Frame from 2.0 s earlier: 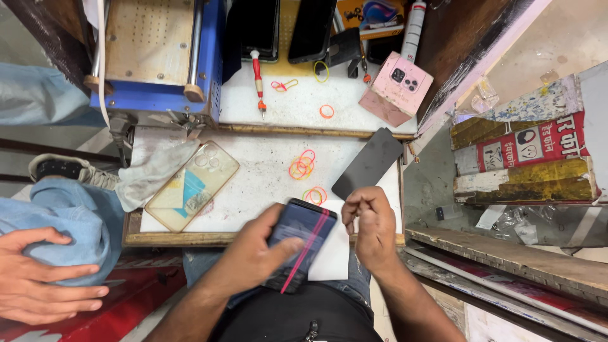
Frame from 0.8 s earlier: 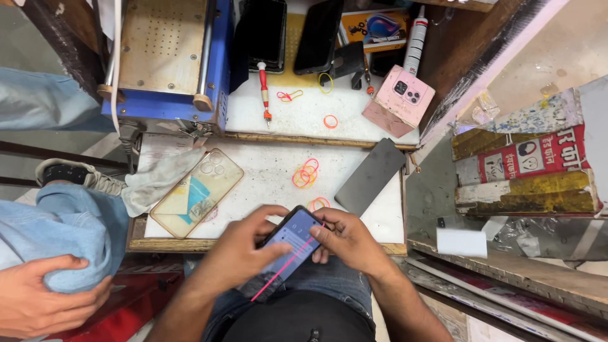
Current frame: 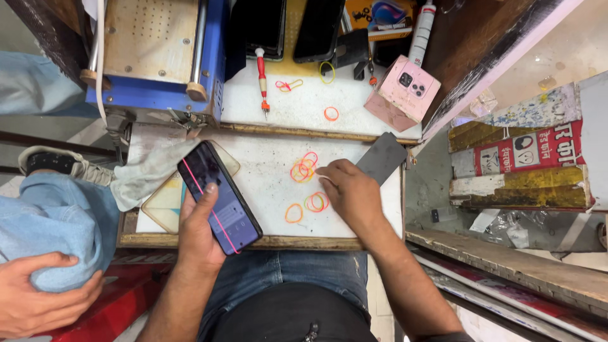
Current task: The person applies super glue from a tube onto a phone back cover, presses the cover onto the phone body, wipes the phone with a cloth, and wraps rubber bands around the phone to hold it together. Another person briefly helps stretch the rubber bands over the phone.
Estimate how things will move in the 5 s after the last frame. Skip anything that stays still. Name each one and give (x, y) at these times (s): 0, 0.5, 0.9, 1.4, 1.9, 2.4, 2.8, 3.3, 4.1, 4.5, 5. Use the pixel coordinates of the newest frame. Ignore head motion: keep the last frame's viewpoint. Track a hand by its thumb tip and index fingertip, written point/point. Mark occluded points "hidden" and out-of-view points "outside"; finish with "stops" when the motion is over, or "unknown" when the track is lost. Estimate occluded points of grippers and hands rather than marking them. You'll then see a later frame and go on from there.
black smartphone: (219, 198) (246, 199) (274, 217) (294, 228) (286, 214) (273, 175) (320, 217) (313, 234) (298, 216) (282, 189) (277, 189)
orange rubber band: (306, 168) (309, 169) (306, 191) (305, 189) (305, 187) (290, 189) (343, 208) (328, 227) (326, 206) (285, 199) (280, 200)
left hand: (213, 184)/(212, 164) (247, 193)/(244, 174) (277, 209)/(278, 184) (297, 225)/(304, 198) (293, 199)/(293, 175) (277, 177)/(261, 150) (317, 225)/(318, 209) (316, 243)/(315, 211) (300, 230)/(293, 202) (247, 207)/(238, 174) (241, 193)/(237, 164)
right hand: (323, 182)/(322, 174) (317, 174)/(318, 168) (318, 188)/(314, 188) (321, 201)/(316, 200) (335, 227)/(320, 201) (382, 211)/(352, 198) (355, 206)/(329, 197) (362, 197)/(338, 209) (315, 211)/(316, 197) (337, 178)/(325, 169) (341, 198)/(319, 173)

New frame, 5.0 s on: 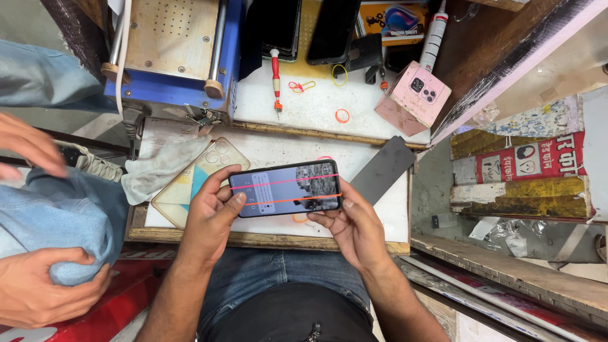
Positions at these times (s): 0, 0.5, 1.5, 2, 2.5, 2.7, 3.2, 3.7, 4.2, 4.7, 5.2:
black smartphone: (285, 189) (271, 198) (286, 203) (328, 239) (301, 202) stops
orange rubber band: (287, 199) (276, 208) (288, 214) (339, 238) (303, 194) stops
pale grey cloth: (159, 171) (159, 171) (159, 171) (159, 171) (159, 171) (159, 171) (159, 171) (172, 174) (202, 208) (216, 226) (246, 178)
left hand: (248, 192)/(245, 163) (263, 185)/(285, 162) (256, 190)/(246, 164) (315, 243)/(314, 221) (277, 196)/(273, 181) (271, 205)/(256, 178) (173, 156)/(169, 142) (164, 177)/(154, 170) (204, 207)/(197, 198) (220, 224)/(218, 213) (247, 175)/(238, 165)
right hand: (347, 200)/(326, 175) (313, 230)/(302, 191) (334, 216)/(332, 186) (330, 207)/(337, 171) (365, 166)/(359, 177) (397, 153)/(386, 172) (371, 148)/(369, 155) (322, 75)/(324, 63) (360, 13)/(362, 9) outside (345, 97)/(353, 65)

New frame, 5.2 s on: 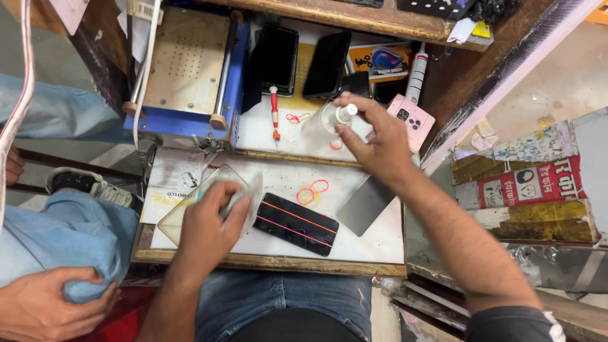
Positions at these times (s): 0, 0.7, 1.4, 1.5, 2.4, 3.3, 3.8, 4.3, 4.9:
black smartphone: (295, 224) (295, 224) (295, 224) (295, 224) (295, 224) (284, 221) (306, 216) (308, 217) (311, 219)
orange rubber band: (298, 218) (298, 218) (298, 218) (298, 218) (298, 218) (277, 209) (315, 210) (311, 212) hidden
pale grey cloth: (242, 199) (294, 91) (293, 90) (291, 88) (302, 92) (216, 249) (217, 249) (304, 191) (309, 202)
clear spray bottle: (328, 125) (311, 121) (304, 122) (303, 122) (306, 123) (310, 127) stops
left hand: (247, 200)/(239, 190) (293, 75)/(295, 87) (289, 74)/(292, 82) (285, 73)/(290, 84) (297, 70)/(300, 70) (204, 223)/(208, 208) (219, 237)/(227, 238) (297, 203)/(298, 194) (302, 211)/(299, 204)
right hand: (338, 127)/(344, 99) (288, 124)/(310, 82) (269, 119)/(295, 75) (269, 120)/(292, 76) (271, 123)/(291, 74) (288, 237)/(285, 194) (306, 223)/(310, 211) (302, 218)/(302, 204) (302, 221)/(303, 213)

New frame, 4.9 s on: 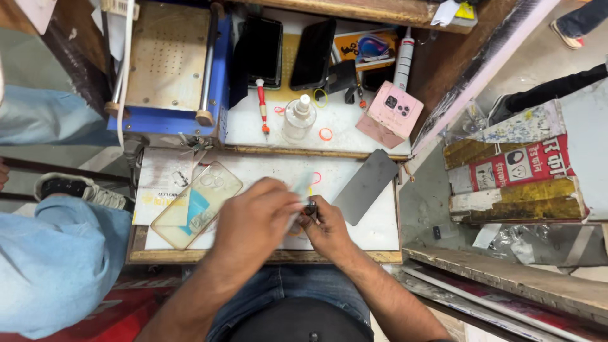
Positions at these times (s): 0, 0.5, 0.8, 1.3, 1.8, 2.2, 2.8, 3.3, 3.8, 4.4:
black smartphone: (306, 211) (307, 203) (300, 203) (292, 207) (300, 203) (303, 199) (304, 199) (304, 202) (299, 209) (308, 199)
pale grey cloth: (300, 193) (300, 203) (296, 206) (305, 210) (260, 229) (284, 220) (289, 205) (293, 202) (305, 197) (294, 180)
left hand: (296, 203)/(293, 196) (311, 199)/(305, 190) (301, 204)/(296, 192) (303, 211)/(300, 191) (268, 210)/(264, 186) (293, 197)/(298, 183) (296, 190)/(288, 190) (300, 196)/(283, 196) (308, 193)/(290, 191) (296, 161)/(294, 173)
right hand: (297, 213)/(298, 205) (300, 207)/(304, 200) (298, 209)/(301, 202) (302, 210)/(302, 199) (299, 207)/(299, 198) (299, 204)/(301, 194) (295, 201)/(298, 188) (296, 204)/(296, 190) (299, 201)/(298, 182) (296, 199)/(297, 182)

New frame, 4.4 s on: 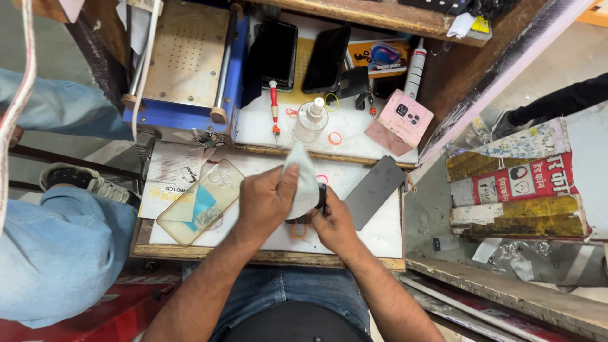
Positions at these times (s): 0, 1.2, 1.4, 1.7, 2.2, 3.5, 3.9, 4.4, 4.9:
black smartphone: (313, 202) (328, 189) (318, 205) (328, 197) (343, 175) (350, 179) (312, 211) (317, 227) (316, 229)
orange rubber band: hidden (337, 190) (329, 201) (337, 195) (352, 178) (361, 186) (322, 194) hidden hidden
pale grey cloth: (300, 182) (318, 194) (307, 190) (320, 212) (325, 208) (308, 250) (293, 204) (304, 213) (299, 213)
left hand: (304, 163)/(301, 175) (320, 188)/(310, 195) (314, 184)/(306, 194) (324, 196)/(316, 208) (323, 198)/(315, 210) (313, 245)/(299, 253) (283, 211)/(281, 200) (312, 203)/(304, 209) (308, 203)/(310, 195)
right hand: (301, 201)/(302, 185) (335, 172)/(324, 158) (332, 180)/(318, 165) (341, 172)/(327, 164) (354, 159)/(339, 157) (369, 166)/(354, 157) (315, 206)/(318, 197) (312, 220)/(323, 213) (309, 219)/(311, 204)

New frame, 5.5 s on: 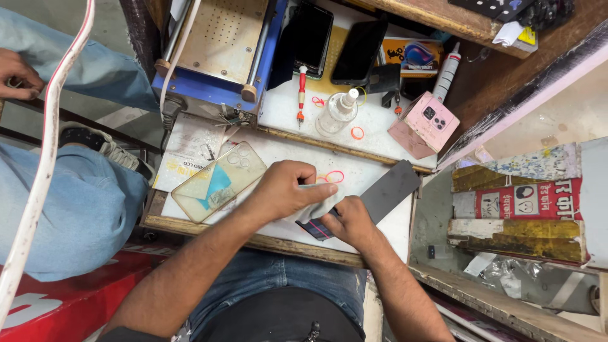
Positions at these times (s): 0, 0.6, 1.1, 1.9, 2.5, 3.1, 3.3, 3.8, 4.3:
black smartphone: (318, 223) (318, 219) (320, 226) (322, 207) (337, 207) (324, 203) (317, 203) stops
pale grey cloth: (315, 203) (297, 205) (314, 206) (320, 218) (343, 210) (346, 213) (284, 210) (343, 202) (335, 198)
left hand: (331, 191)/(308, 195) (310, 187)/(311, 190) (326, 191)/(317, 192) (334, 211)/(322, 203) (339, 208)/(316, 199) (349, 209)/(330, 201) (297, 197)/(289, 193) (338, 193)/(328, 188) (330, 206)/(325, 199)
right hand: (315, 213)/(315, 201) (313, 209)/(319, 196) (316, 214)/(315, 200) (336, 219)/(328, 201) (347, 216)/(343, 202) (349, 215)/(339, 198) (335, 208)/(334, 195) (330, 206)/(326, 193) (329, 212)/(328, 200)

